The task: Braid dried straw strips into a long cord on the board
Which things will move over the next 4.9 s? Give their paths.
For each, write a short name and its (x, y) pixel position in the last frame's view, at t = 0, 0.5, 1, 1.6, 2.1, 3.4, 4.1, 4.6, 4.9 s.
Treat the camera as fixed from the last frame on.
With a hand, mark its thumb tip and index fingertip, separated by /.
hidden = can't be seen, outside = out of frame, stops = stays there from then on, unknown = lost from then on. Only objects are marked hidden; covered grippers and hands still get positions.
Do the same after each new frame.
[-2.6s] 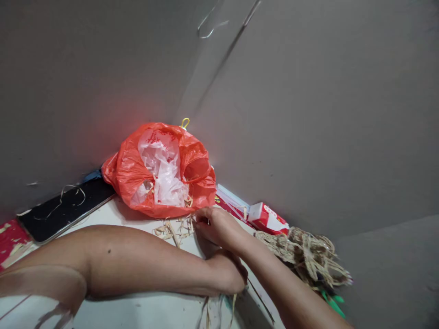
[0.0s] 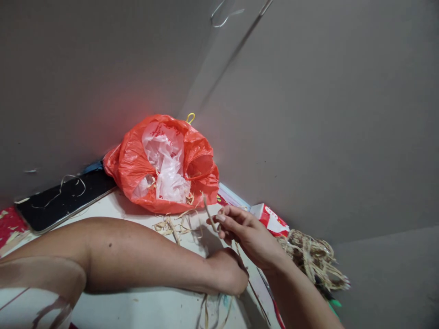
partly braided straw cord: (240, 260) (240, 260) (241, 260) (247, 268) (249, 267) (253, 264) stops
dried straw strip: (218, 228) (246, 261) (256, 282) outside outside outside outside outside outside
right hand: (216, 216)/(219, 223) (236, 222)/(231, 225) (250, 224)/(239, 224) (291, 281)/(281, 280) (268, 290)/(262, 292) (259, 280)/(257, 287) (261, 276)/(251, 275) stops

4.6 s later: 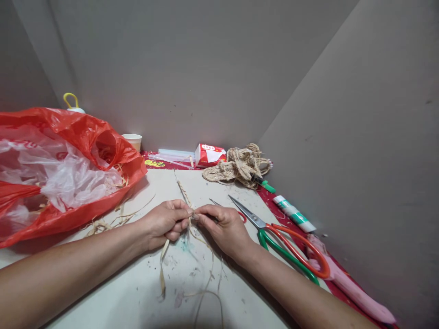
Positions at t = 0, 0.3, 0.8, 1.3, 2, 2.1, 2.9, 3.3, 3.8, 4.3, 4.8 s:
partly braided straw cord: (189, 210) (189, 210) (189, 210) (190, 210) (188, 215) (187, 216) (184, 215) (186, 212) (185, 221) (187, 215) (183, 210)
left hand: (198, 212)/(188, 213) (195, 213)/(189, 214) (194, 215)/(190, 213) (191, 216)/(187, 217) (191, 218)/(181, 218) (191, 219)/(180, 219) (191, 220)/(182, 219) (194, 216)/(187, 222) (189, 220)/(184, 224) stops
right hand: (196, 216)/(190, 220) (196, 216)/(191, 220) (196, 217)/(194, 222) (226, 215)/(225, 206) unknown

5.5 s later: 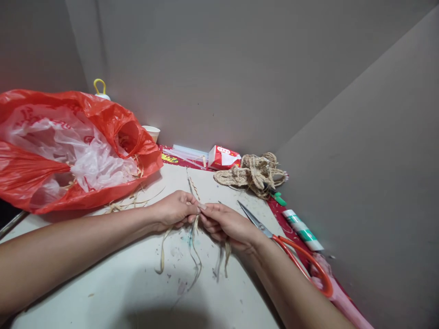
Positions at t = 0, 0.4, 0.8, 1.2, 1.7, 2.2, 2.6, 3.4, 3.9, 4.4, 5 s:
left hand: (203, 211)/(199, 212) (205, 209)/(199, 208) (202, 211)/(203, 209) (206, 219)/(204, 223) (199, 209)/(198, 213) (201, 215)/(198, 222) (198, 214)/(196, 224) (203, 217)/(194, 223) (202, 215)/(196, 225) (201, 215)/(196, 225) (206, 215)/(203, 225)
right hand: (198, 207)/(207, 222) (199, 207)/(200, 221) (199, 206)/(200, 221) (198, 207)/(206, 225) (199, 211)/(205, 221) (201, 214)/(205, 222) (198, 218)/(205, 226) (209, 217)/(209, 230) (222, 212)/(225, 220) (210, 217)/(212, 224) (210, 210)/(213, 217)

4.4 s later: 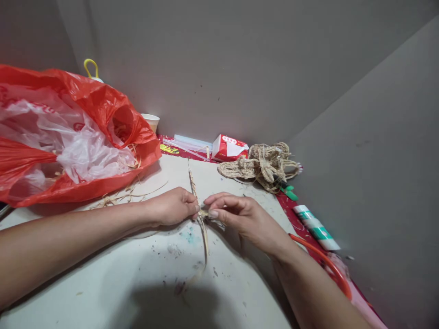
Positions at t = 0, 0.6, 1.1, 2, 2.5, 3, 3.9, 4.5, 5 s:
left hand: (201, 210)/(196, 220) (207, 209)/(203, 220) (206, 208)/(202, 220) (212, 207)/(202, 217) (214, 210)/(200, 220) (203, 210)/(192, 216) (208, 209)/(199, 223) (209, 208)/(195, 212) (216, 211)/(198, 217)
right hand: (211, 213)/(213, 220) (211, 205)/(214, 212) (208, 209)/(216, 214) (213, 207)/(215, 216) (216, 209)/(215, 216) (209, 210)/(213, 220) (208, 221)/(206, 226) (221, 192)/(217, 202) (205, 204)/(215, 219)

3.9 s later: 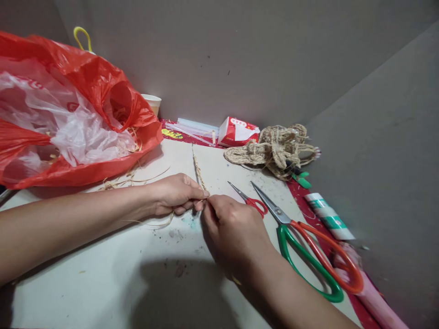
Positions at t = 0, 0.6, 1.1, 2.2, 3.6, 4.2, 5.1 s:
left hand: (210, 195)/(200, 208) (211, 193)/(196, 197) (219, 196)/(199, 202) (201, 208)/(203, 211) (205, 197)/(202, 209) (211, 198)/(206, 208) (207, 201)/(202, 210)
right hand: (209, 206)/(207, 211) (225, 176)/(220, 187) (207, 189)/(217, 205) (197, 194)/(211, 215) (202, 200)/(209, 211) (209, 201)/(210, 214) (205, 200)/(210, 216)

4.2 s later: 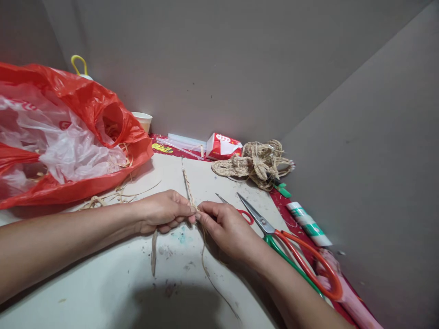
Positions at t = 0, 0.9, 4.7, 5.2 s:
left hand: (199, 212)/(195, 222) (196, 215)/(191, 225) (190, 227)/(198, 223) (193, 229)/(201, 224)
right hand: (198, 215)/(199, 228) (193, 214)/(199, 230) (116, 136)/(121, 134) (107, 156)/(110, 153)

